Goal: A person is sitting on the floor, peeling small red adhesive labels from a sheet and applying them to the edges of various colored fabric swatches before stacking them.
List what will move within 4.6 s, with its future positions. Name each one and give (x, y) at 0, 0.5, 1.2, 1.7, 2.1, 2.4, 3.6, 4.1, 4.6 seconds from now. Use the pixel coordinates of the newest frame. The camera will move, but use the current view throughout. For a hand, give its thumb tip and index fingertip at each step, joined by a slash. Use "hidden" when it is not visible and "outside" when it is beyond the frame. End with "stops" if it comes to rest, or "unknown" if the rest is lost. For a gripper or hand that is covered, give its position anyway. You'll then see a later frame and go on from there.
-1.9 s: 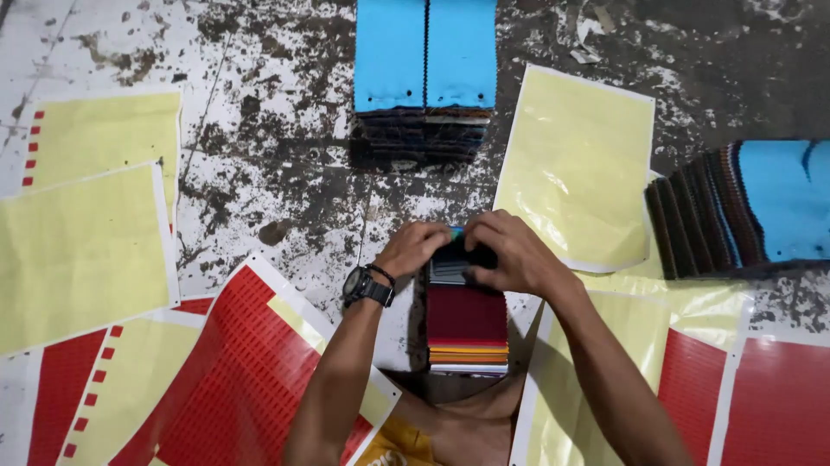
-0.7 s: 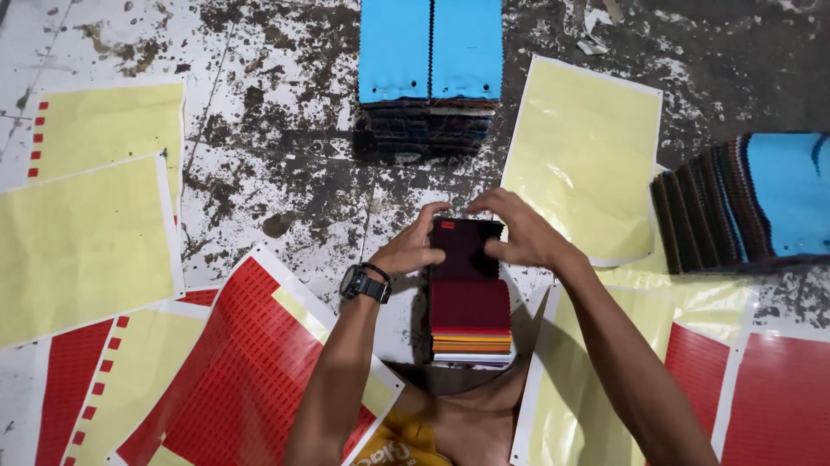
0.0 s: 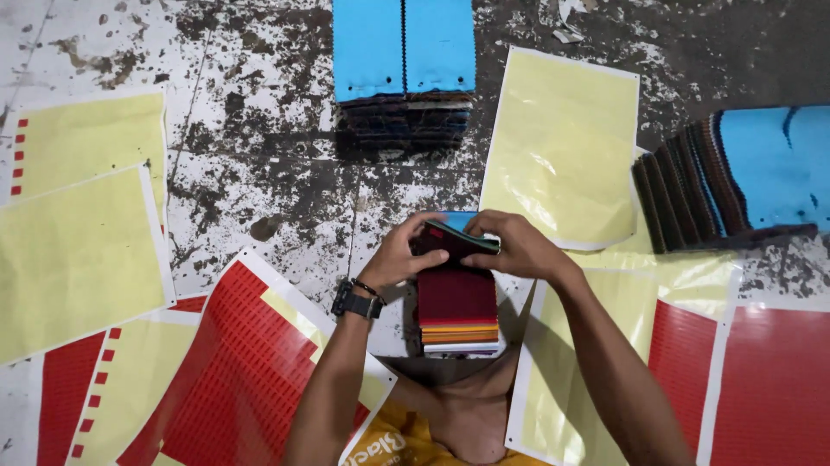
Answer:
multicolored fabric swatch bundle with blue cover: (456, 282) (455, 305) (461, 321) (465, 321) (467, 267) (451, 275) (457, 286) (462, 294) (471, 287)
left hand: (450, 255)/(447, 214) (444, 295)/(451, 263) (424, 305)/(453, 291) (437, 305)/(456, 288) (438, 246)/(447, 209) (415, 246)/(426, 199) (409, 239)/(403, 202) (437, 240)/(423, 203) (461, 339)/(425, 266)
right hand: (467, 264)/(474, 243) (456, 366)/(452, 367) (465, 359)/(466, 348) (470, 351)/(473, 332) (482, 301)/(482, 305) (485, 243)/(472, 215) (461, 270)/(489, 244) (462, 261)/(460, 237) (487, 252)/(484, 227)

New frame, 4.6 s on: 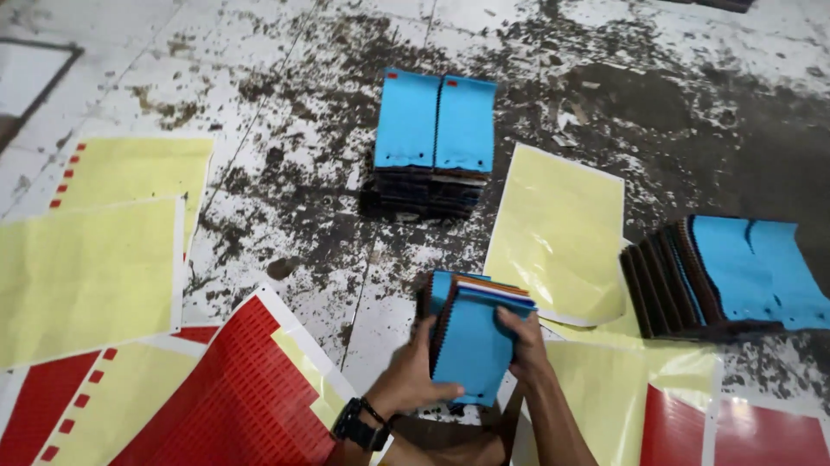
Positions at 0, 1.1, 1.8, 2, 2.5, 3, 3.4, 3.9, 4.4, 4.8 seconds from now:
multicolored fabric swatch bundle with blue cover: (480, 343) (411, 103) (411, 101) (412, 98) (411, 91) (410, 102) (409, 107) (408, 101) (409, 109) (399, 133)
left hand: (469, 390)/(438, 318) (394, 136)/(374, 139) (396, 139)/(378, 139) (399, 133)/(380, 134) (386, 120)/(377, 128) (372, 119)/(365, 126) (384, 87)/(377, 76) (388, 86)/(381, 35) (390, 84)/(365, 60) (435, 138)/(438, 165)
right hand: (496, 311)/(493, 290) (421, 55)/(422, 65) (422, 55)/(427, 65) (419, 51)/(427, 59) (422, 49)/(426, 61) (426, 57)/(432, 62) (464, 51)/(470, 41) (438, 61)/(443, 45) (450, 86)/(452, 71) (597, 283)/(597, 276)

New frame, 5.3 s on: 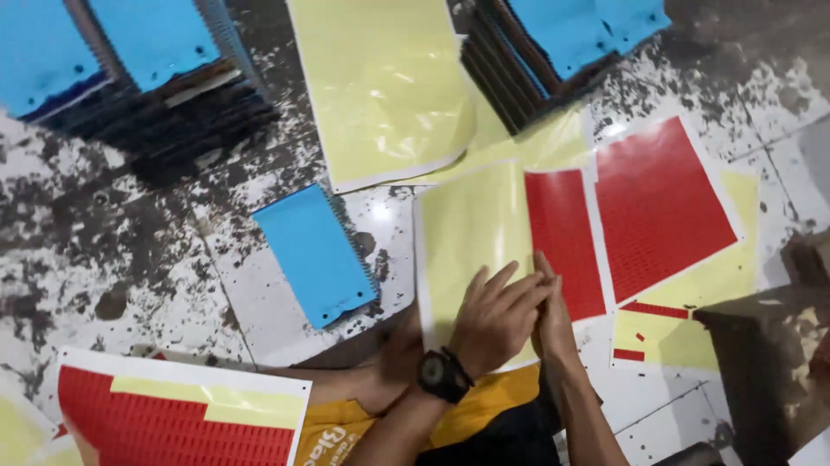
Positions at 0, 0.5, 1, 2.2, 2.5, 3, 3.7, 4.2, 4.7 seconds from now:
yellow backing sheet half covered with red labels: (508, 256) (483, 237) (485, 243) (485, 246) (485, 245) stops
small red label: hidden hidden hidden hidden hidden hidden (518, 284) (512, 277) (485, 259)
left hand: (537, 308)/(553, 288) (515, 313)/(501, 258) (523, 326)/(527, 324) (542, 335)/(534, 320) (529, 317)/(526, 321) (534, 325)/(525, 293) (526, 323)/(508, 280) (521, 320)/(508, 281) (514, 304)/(492, 270)
right hand: (560, 276)/(541, 253) (566, 318)/(568, 305) (536, 327)/(541, 317) (549, 337)/(546, 330) (530, 326)/(540, 311) (529, 340)/(534, 327) (525, 334)/(530, 318) (528, 309)/(533, 308) (522, 305)/(537, 298)

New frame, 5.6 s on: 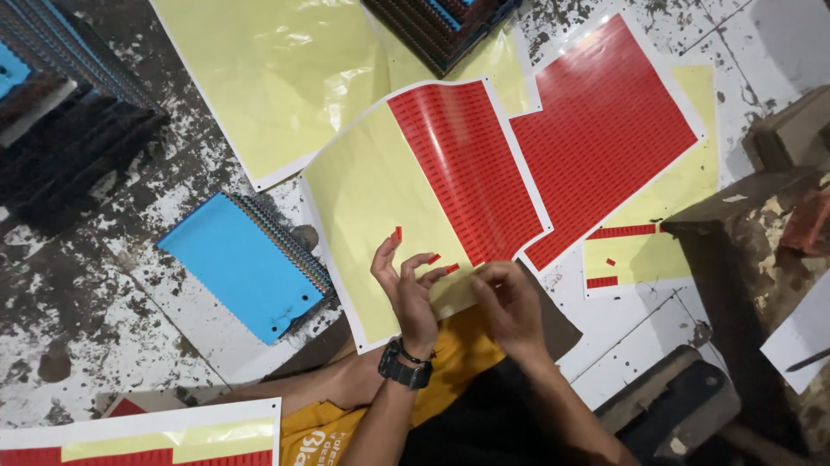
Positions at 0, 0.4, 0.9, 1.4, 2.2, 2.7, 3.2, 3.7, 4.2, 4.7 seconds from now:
small red label: hidden hidden hidden hidden (387, 239) (376, 240) (364, 241) (283, 288) (179, 348) (174, 247)
small red label: (398, 233) (402, 234) (402, 232) (405, 235) (401, 235) (403, 239) (385, 233) (186, 340) (119, 359) hidden
small red label: (451, 268) (452, 267) (452, 263) (454, 266) (450, 263) (452, 266) (437, 257) (225, 362) hidden hidden
small red label: hidden hidden hidden (424, 320) (429, 325) (431, 329) (415, 329) outside (177, 463) hidden
small red label: hidden hidden hidden hidden (422, 313) (424, 317) (407, 320) (228, 449) (173, 446) hidden
small red label: hidden hidden hidden hidden hidden (472, 251) (399, 306) hidden hidden hidden
left hand: (410, 265)/(391, 239) (412, 264)/(396, 240) (398, 265)/(388, 240) (394, 270)/(390, 244) (387, 264)/(390, 242) (392, 272)/(388, 247) (366, 263)/(368, 239) (174, 390)/(238, 356) (110, 393)/(166, 351) (163, 295)/(165, 280)
right hand: (474, 282)/(476, 280) (474, 263)/(484, 260) (421, 319)/(430, 314) (472, 258)/(487, 255) (427, 324)/(454, 303) (468, 258)/(481, 253) (413, 336)/(439, 312) (277, 328)/(270, 325) (215, 334)/(214, 336) (185, 243)/(189, 243)

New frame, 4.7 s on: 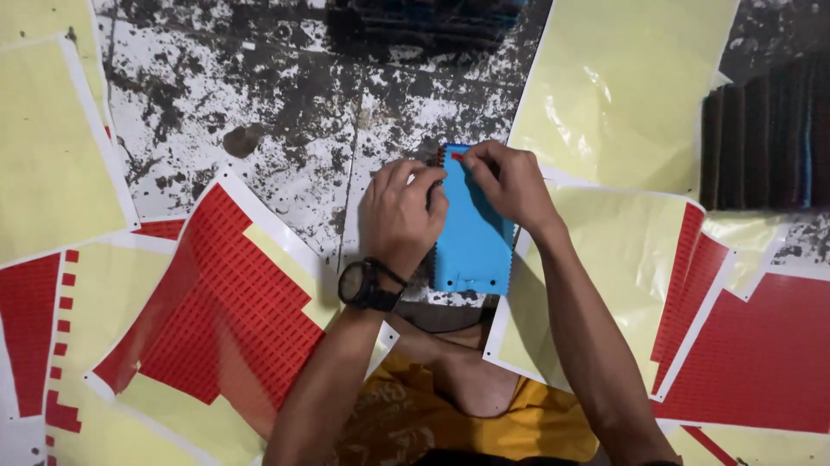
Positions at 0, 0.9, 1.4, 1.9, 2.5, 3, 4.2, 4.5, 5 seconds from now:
small red label: hidden hidden (440, 160) (460, 157) hidden hidden hidden hidden hidden
left hand: (436, 189)/(441, 177) (437, 175)/(454, 160) (428, 179)/(442, 139) (434, 177)/(452, 137) (434, 162)/(452, 155) (415, 166)/(442, 146) (428, 161)/(450, 155) (437, 162)/(455, 158) (416, 167)/(434, 135)
right hand: (472, 162)/(469, 163) (469, 162)/(469, 147) (472, 188)/(472, 184) (470, 166)/(468, 165) (464, 158)/(463, 155) (476, 153)/(481, 157) (468, 154)/(465, 154) (478, 160)/(472, 133) (478, 186)/(484, 184)

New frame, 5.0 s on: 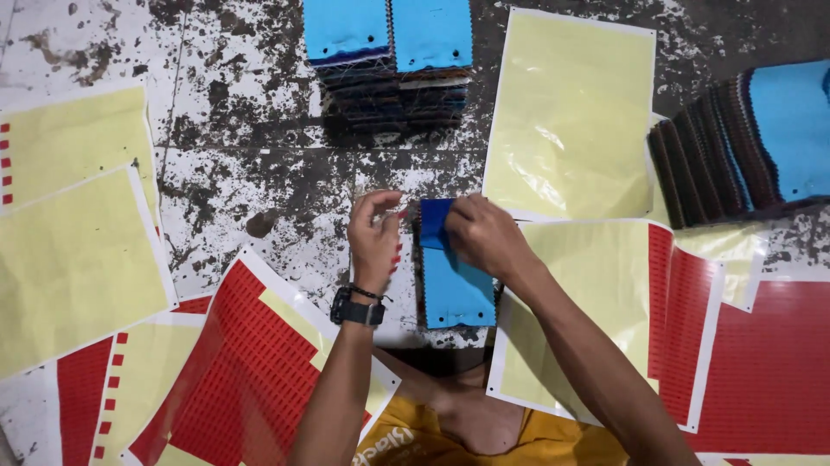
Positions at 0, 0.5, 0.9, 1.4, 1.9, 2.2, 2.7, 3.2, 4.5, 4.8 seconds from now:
small red label: (402, 214) (430, 229) (431, 208) (430, 209) hidden hidden hidden hidden hidden hidden
small red label: (392, 271) (398, 274) (396, 271) (393, 266) (391, 262) (411, 257) hidden hidden (421, 247) hidden
small red label: (394, 259) (403, 264) (400, 260) (397, 255) (393, 250) (413, 247) hidden hidden (424, 236) (433, 225)
small red label: (398, 247) (409, 253) (405, 250) (401, 245) (397, 240) (418, 235) (429, 232) (434, 208) hidden hidden
left hand: (392, 223)/(401, 196) (410, 226)/(418, 201) (397, 225)/(414, 217) (412, 218)/(427, 213) (395, 217)/(404, 197) (425, 195)/(432, 186) (413, 188)/(416, 185) (400, 215)/(417, 215) (425, 188)/(438, 178) (397, 189)/(403, 175)
right hand: (451, 233)/(454, 230) (443, 235)/(440, 232) (441, 209)/(437, 209) (449, 216)/(442, 195) (447, 224)/(447, 224) (433, 238)/(427, 235) (436, 235)/(434, 235) (443, 208)/(443, 213) (435, 236)/(427, 234) (443, 226)/(438, 227)

